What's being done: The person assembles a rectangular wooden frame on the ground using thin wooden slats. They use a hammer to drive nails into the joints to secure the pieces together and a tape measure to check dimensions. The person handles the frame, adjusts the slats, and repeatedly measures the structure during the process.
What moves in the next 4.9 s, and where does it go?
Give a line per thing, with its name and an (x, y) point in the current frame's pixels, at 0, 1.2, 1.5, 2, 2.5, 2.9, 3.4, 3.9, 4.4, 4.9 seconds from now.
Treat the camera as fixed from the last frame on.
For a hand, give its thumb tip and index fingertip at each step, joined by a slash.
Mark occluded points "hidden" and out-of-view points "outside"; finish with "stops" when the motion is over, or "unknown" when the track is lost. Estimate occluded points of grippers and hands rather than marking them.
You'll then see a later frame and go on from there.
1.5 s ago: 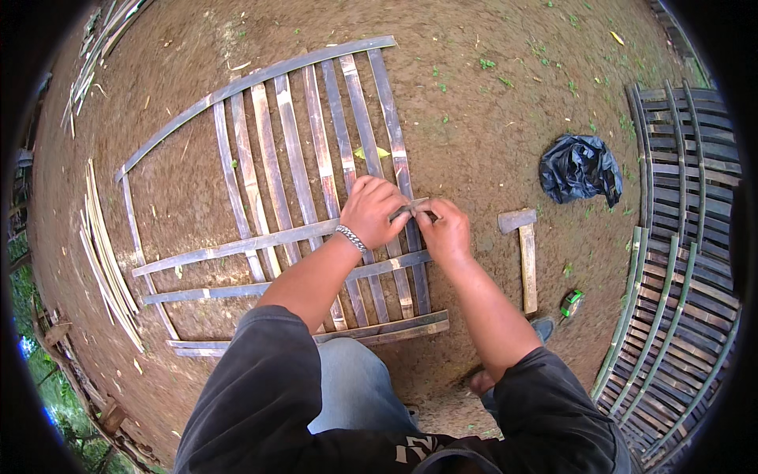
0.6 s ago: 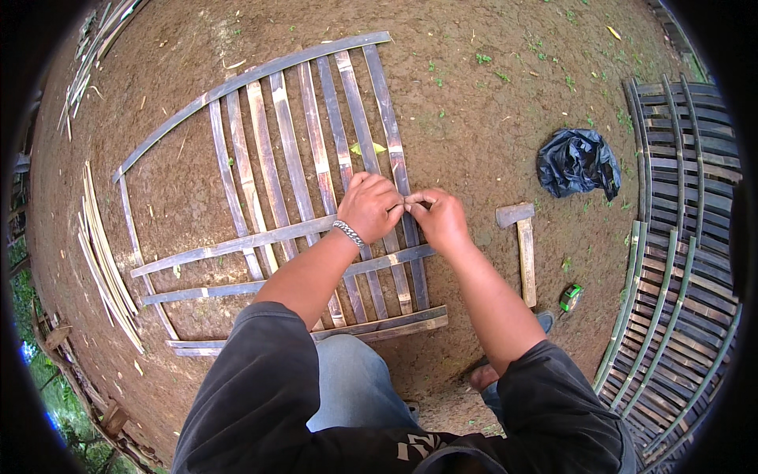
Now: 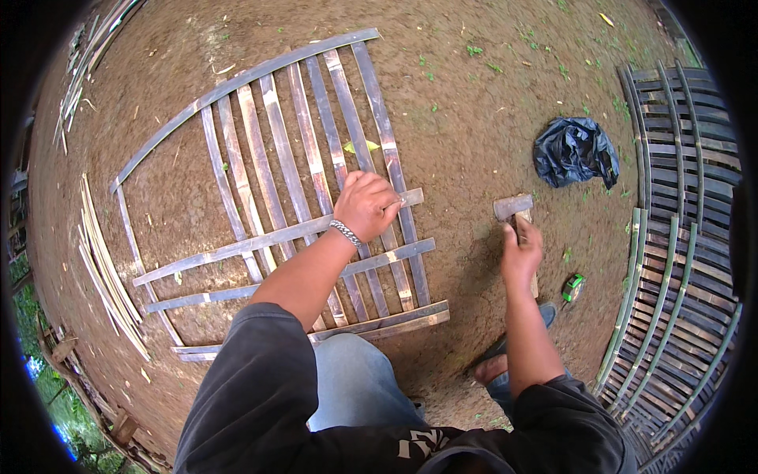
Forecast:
hatchet with wooden handle: (522, 225) (432, 232) (429, 231) (436, 233) (433, 233) (428, 231) (445, 218) (442, 148) (434, 149) (449, 181)
left hand: (396, 203)/(391, 203) (397, 202)/(394, 201) (396, 204)/(393, 203) (395, 202)/(393, 201) (397, 204)/(392, 203) (396, 203)/(391, 203) (396, 205)/(392, 202) (383, 195)/(389, 186) (384, 196)/(394, 168) (384, 198)/(397, 170)
right hand: (504, 230)/(514, 218) (440, 277)/(447, 252) (441, 276)/(447, 251) (443, 277)/(448, 251) (442, 277)/(448, 251) (443, 278)/(449, 251) (442, 261)/(456, 235) (414, 194)/(453, 166) (415, 195)/(449, 164) (447, 233)/(460, 204)

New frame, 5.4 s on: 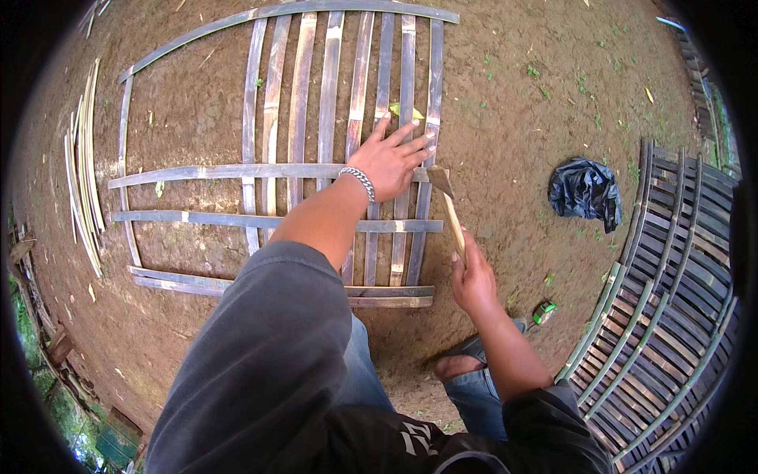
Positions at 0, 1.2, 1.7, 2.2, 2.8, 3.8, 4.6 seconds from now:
hatchet with wooden handle: (450, 207) (475, 230) (463, 215) (483, 227) (471, 212) (453, 213) (507, 247)
left hand: (410, 169)/(430, 148) (411, 171)/(431, 149) (413, 173)/(432, 154) (412, 171)/(429, 151) (412, 169)/(430, 148) (410, 171)/(431, 150) (394, 166)/(417, 146)
right hand: (456, 258)/(467, 228) (463, 264)/(476, 238) (465, 260)/(476, 230) (467, 258)/(481, 233) (468, 256)/(479, 229) (461, 253)/(470, 228) (508, 285)/(522, 266)

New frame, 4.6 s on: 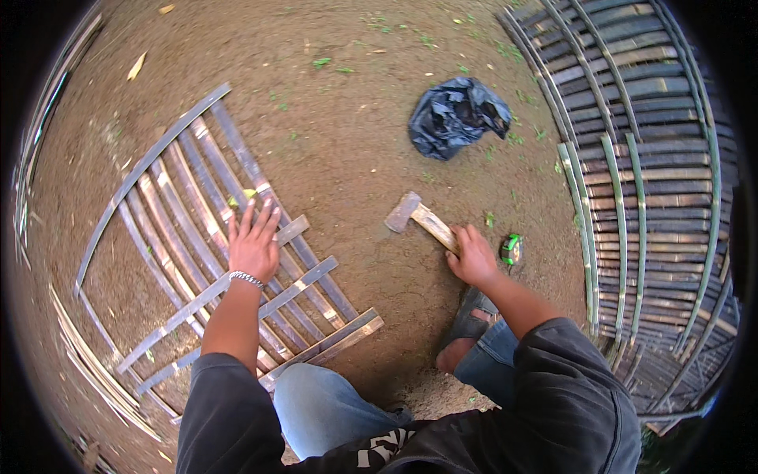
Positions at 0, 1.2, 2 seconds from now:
hatchet with wooden handle: (426, 222) (498, 231) (559, 343)
green tape measure: (512, 249) (504, 253) (554, 356)
black plastic bag: (456, 117) (456, 117) (436, 124)
left hand: (271, 239)/(276, 211) (260, 238)/(263, 211) (424, 127)/(421, 120)
right hand: (452, 253)/(454, 228) (505, 266)/(517, 250) (551, 370)/(558, 355)

